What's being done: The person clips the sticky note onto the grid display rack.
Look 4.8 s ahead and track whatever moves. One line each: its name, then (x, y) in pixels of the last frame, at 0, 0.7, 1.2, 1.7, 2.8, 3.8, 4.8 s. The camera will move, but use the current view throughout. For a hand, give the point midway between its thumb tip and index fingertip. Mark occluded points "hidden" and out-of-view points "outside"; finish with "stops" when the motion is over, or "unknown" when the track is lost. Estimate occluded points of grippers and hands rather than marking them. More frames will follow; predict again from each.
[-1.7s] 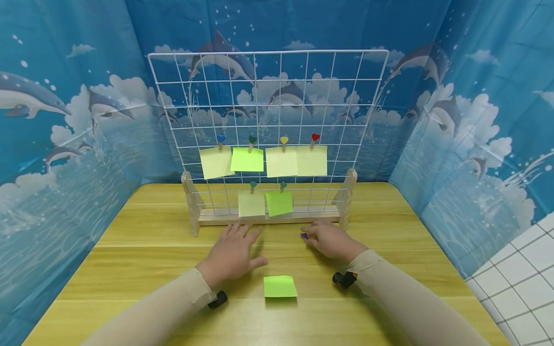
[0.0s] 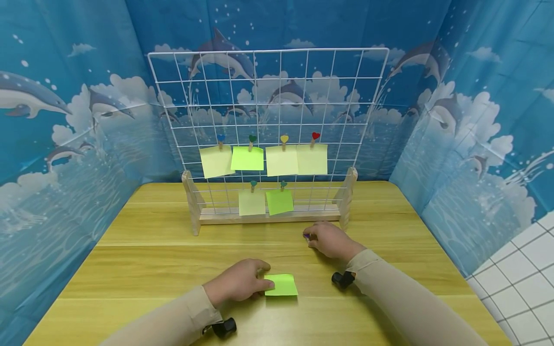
green sticky note: (280, 285) (279, 288) (280, 285) (278, 280) (276, 266) (280, 216) (296, 202)
left hand: (281, 276) (280, 279) (282, 274) (280, 267) (279, 252) (282, 209) (298, 191)

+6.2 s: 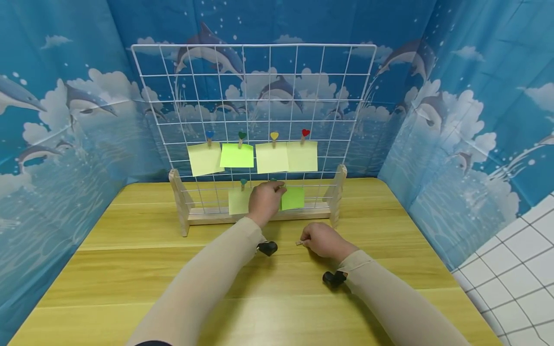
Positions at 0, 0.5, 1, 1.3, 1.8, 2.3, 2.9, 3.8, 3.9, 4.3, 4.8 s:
small wooden clothespin with purple heart: (301, 243) (301, 243) (301, 243) (301, 243) (301, 242) (300, 243) (307, 213) (303, 194) (303, 192) (301, 188) (298, 186)
right hand: (311, 244) (311, 244) (311, 244) (311, 244) (311, 244) (311, 242) (315, 215) (313, 192) (312, 191) (310, 188) (309, 186)

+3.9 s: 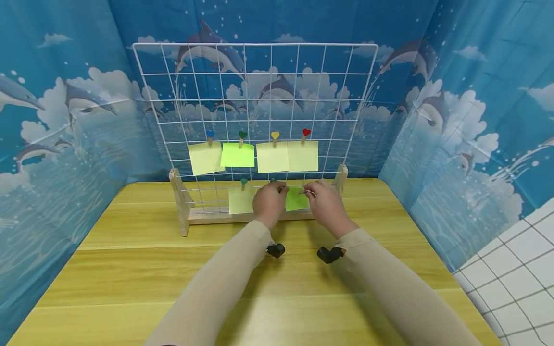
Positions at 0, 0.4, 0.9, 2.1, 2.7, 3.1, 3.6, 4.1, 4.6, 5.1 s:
right hand: (313, 191) (311, 189) (309, 187) stops

